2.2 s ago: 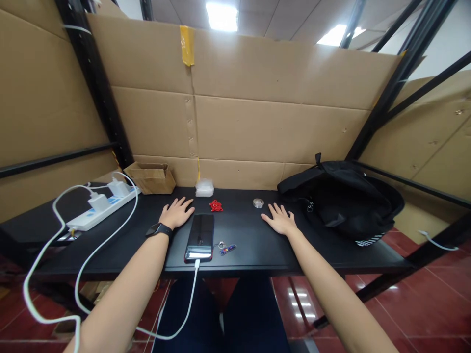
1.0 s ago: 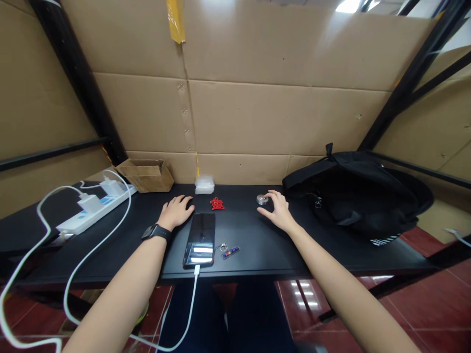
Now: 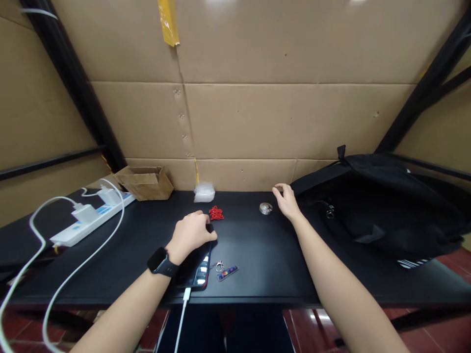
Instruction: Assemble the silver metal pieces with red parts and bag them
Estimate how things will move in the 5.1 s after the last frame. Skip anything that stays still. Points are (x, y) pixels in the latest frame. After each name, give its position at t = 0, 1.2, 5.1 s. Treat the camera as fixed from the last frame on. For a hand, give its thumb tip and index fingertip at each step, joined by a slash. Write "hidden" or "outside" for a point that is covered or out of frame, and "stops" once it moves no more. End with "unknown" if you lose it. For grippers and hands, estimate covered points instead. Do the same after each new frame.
left hand: (213, 233)/(208, 229) (196, 197)/(189, 187) (202, 188)/(206, 189)
right hand: (274, 189)/(274, 188) (263, 218)/(272, 202) (262, 215)/(268, 201)

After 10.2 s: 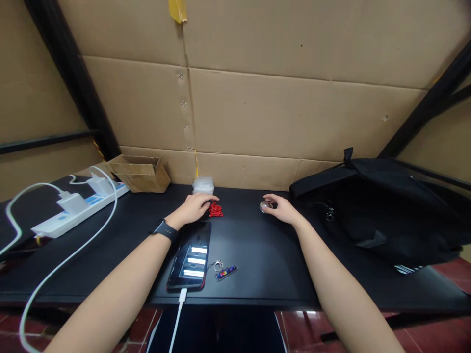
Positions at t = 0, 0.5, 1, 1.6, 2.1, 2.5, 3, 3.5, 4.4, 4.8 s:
round silver metal disc: (264, 205) (264, 206) (264, 205) (246, 204) (236, 208) (235, 210) (236, 210) (236, 209) (237, 209) (237, 218)
small red plastic part: hidden hidden (217, 203) (225, 204) (228, 207) (229, 208) (233, 210) (234, 209) (236, 209) (238, 215)
left hand: (210, 202)/(218, 200) (215, 208)/(214, 208) (214, 204)/(215, 205) (225, 206)/(224, 206) (232, 207)/(232, 208) (231, 208)/(233, 210) (234, 208)/(234, 210) (233, 208)/(235, 210) (233, 207)/(234, 208) (236, 220)/(237, 211)
right hand: (264, 209)/(263, 198) (264, 210)/(262, 201) (265, 210)/(264, 198) (247, 213)/(245, 197) (236, 218)/(238, 199) (233, 220)/(237, 200) (234, 219)/(238, 200) (234, 220)/(238, 200) (238, 210)/(236, 212) (241, 213)/(241, 215)

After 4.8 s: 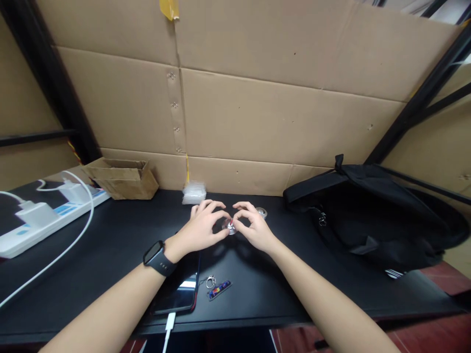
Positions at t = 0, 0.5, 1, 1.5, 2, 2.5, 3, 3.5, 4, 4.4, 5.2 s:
round silver metal disc: (262, 211) (262, 211) (262, 211) (262, 211) (262, 211) (260, 214) (259, 213) (260, 212) (259, 211) (248, 212) (232, 217)
small red plastic part: (232, 225) (239, 231) stops
small red plastic part: hidden hidden hidden hidden hidden hidden hidden hidden (214, 213) (222, 211) (225, 214)
left hand: (229, 230)/(230, 220) (203, 233)/(191, 232) (203, 244)/(195, 236) (203, 237)/(193, 229) (210, 216)/(205, 211) (212, 217)/(212, 215) (212, 217)/(212, 217) (211, 217)/(211, 217) (212, 211)/(212, 213) (218, 214)/(219, 215) (224, 212)/(224, 213)
right hand: (234, 222)/(234, 225) (241, 230)/(243, 231) (257, 215)/(254, 210) (259, 218)/(257, 208) (258, 217)/(256, 207) (259, 217)/(256, 209) (258, 216)/(255, 208) (257, 216)/(255, 206) (255, 215)/(252, 204) (245, 218)/(242, 205) (232, 226)/(234, 207)

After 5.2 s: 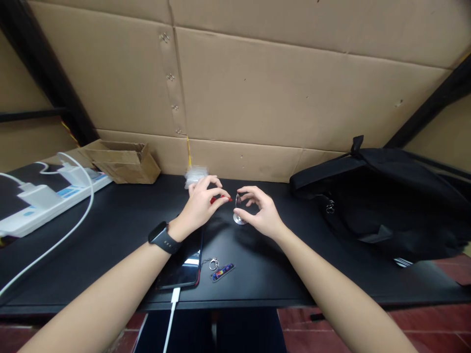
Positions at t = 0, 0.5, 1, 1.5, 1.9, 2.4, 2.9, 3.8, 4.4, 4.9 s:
round silver metal disc: (236, 201) (237, 201) (237, 200) (237, 200) (235, 202) (235, 204) (237, 208) hidden hidden (228, 237)
small red plastic part: (228, 199) (231, 201) (230, 199) (231, 200) (232, 201) (234, 203) (236, 204) hidden hidden (226, 189)
left hand: (227, 197)/(228, 199) (231, 200)/(232, 200) (229, 198)/(231, 193) (230, 200)/(231, 200) (231, 199)/(232, 202) (232, 202)/(233, 204) (233, 202)/(234, 203) (191, 205)/(191, 209) (196, 206)/(196, 210) (226, 192)/(225, 193)
right hand: (236, 211)/(238, 192) (236, 210)/(239, 192) (236, 211)/(239, 192) (236, 211)/(239, 192) (234, 213)/(237, 193) (232, 216)/(236, 194) (242, 198)/(237, 204) (219, 242)/(211, 237) (222, 242)/(214, 232) (232, 249)/(223, 235)

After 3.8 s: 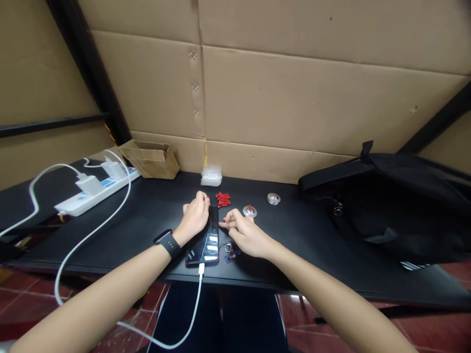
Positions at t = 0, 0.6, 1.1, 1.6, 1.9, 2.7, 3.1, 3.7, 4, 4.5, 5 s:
round silver metal disc: hidden hidden (240, 227) (247, 231) (251, 233) (255, 202) (249, 201) (244, 201) (243, 201) (243, 201) (243, 207)
small red plastic part: hidden hidden (239, 186) (246, 207) (246, 211) (245, 205) (244, 202) (242, 201) (242, 201) (246, 200) (246, 204)
left hand: (208, 198)/(208, 202) (212, 199)/(211, 204) (239, 188)/(238, 189) (248, 207)/(247, 207) (248, 213)/(248, 212) (246, 207)/(245, 208) (244, 203)/(245, 204) (244, 203)/(243, 204) (243, 202)/(242, 204) (242, 200)/(241, 202) (242, 199)/(245, 195)
right hand: (232, 231)/(226, 225) (235, 231)/(228, 222) (243, 238)/(236, 226) (249, 244)/(243, 230) (258, 248)/(246, 233) (258, 211)/(254, 196) (252, 210)/(250, 193) (246, 211)/(245, 195) (245, 211)/(244, 195) (250, 197)/(248, 201) (248, 204)/(248, 206)

